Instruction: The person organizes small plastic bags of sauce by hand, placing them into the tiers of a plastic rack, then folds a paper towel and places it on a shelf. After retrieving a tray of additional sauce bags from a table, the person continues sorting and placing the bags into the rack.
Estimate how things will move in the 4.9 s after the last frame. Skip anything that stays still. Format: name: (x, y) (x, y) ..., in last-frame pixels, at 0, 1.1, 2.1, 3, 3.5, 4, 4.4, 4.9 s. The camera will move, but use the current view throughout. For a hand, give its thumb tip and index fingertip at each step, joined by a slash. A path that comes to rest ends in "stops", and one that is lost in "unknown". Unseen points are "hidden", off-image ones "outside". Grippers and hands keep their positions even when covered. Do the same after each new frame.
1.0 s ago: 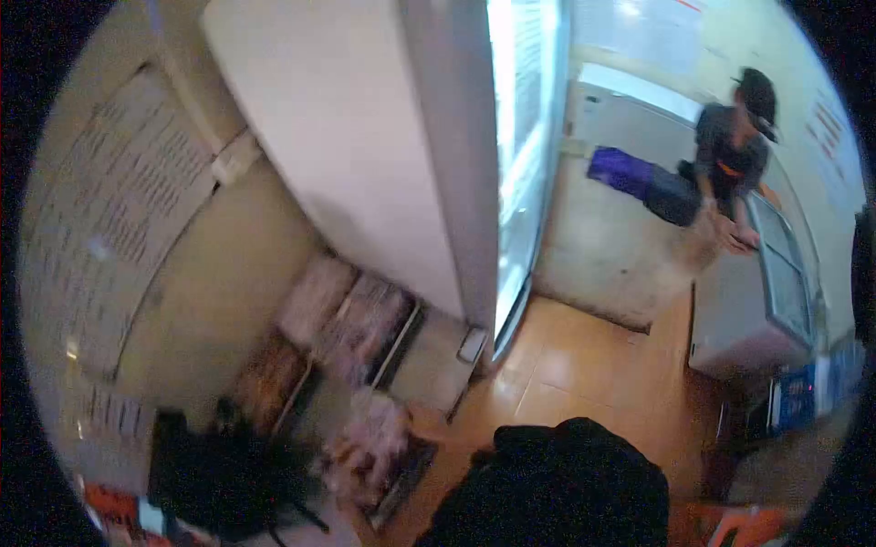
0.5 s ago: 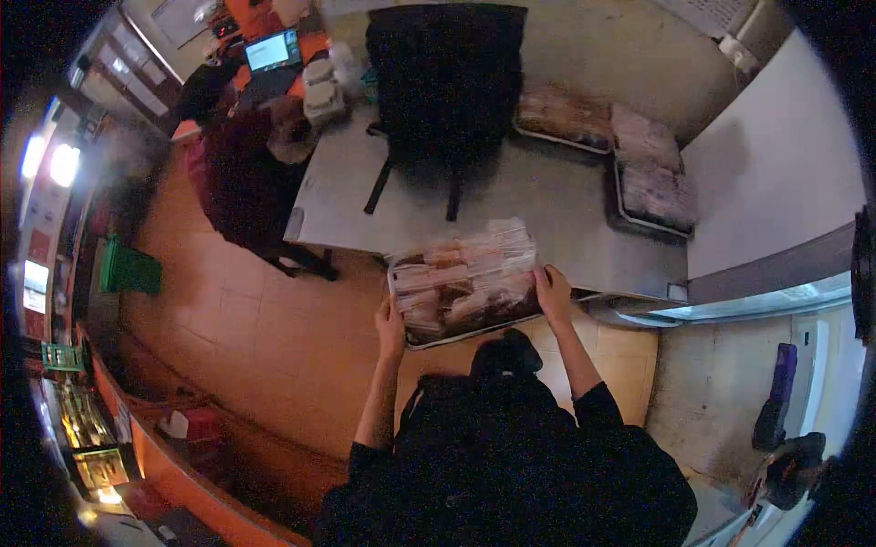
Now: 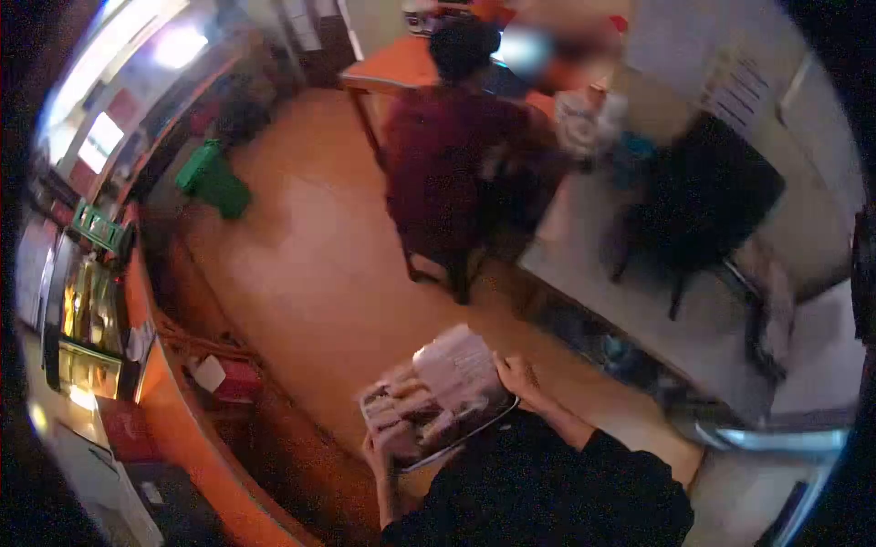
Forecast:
metal tray of sauce bags: (435, 399) (163, 214) (137, 182) (123, 206) stops
small plastic bag of dark sauce: hidden hidden hidden hidden (118, 197) (117, 194) (119, 187) (121, 177)
left hand: (372, 431)/(381, 430) (142, 239)/(148, 241) (128, 201)/(132, 203) (124, 211)/(125, 210) (120, 196)/(118, 198) (115, 191)/(117, 196) (118, 186)/(117, 192) (120, 175)/(120, 183)
right hand: (493, 353)/(498, 362) (184, 178)/(190, 187) (145, 159)/(147, 161) (121, 195)/(124, 196) (119, 194)/(118, 195) (115, 195)/(116, 198) (125, 199)/(123, 203) (121, 201)/(121, 204)

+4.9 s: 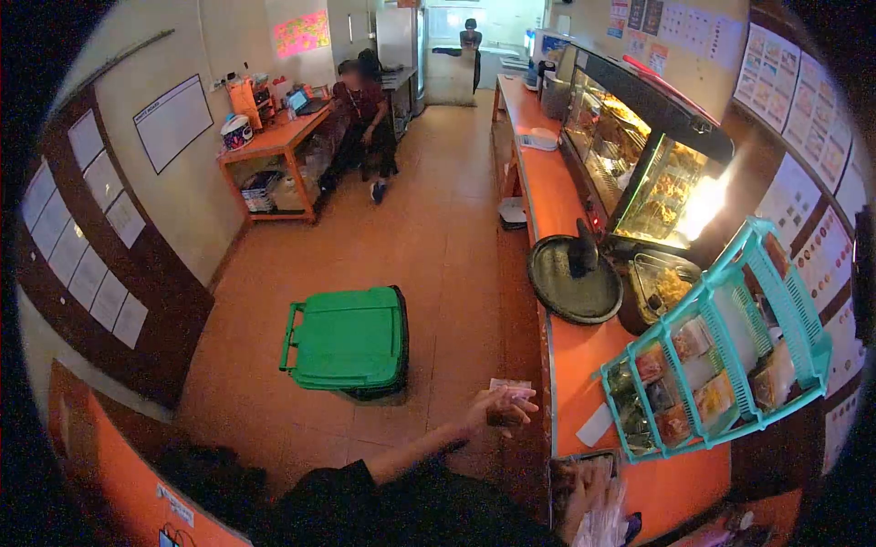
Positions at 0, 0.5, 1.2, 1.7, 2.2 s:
small plastic bag of dark sauce: (511, 402) (502, 436) (483, 439) (448, 427) (373, 381)
left hand: (505, 386)/(529, 394) (492, 421)/(515, 423) (481, 428)/(499, 423) (446, 423)/(468, 408) (371, 373)/(397, 364)
right hand: (578, 472)/(581, 468) (513, 431)/(506, 430) (492, 432)/(509, 421) (459, 421)/(456, 420) (382, 372)/(385, 365)

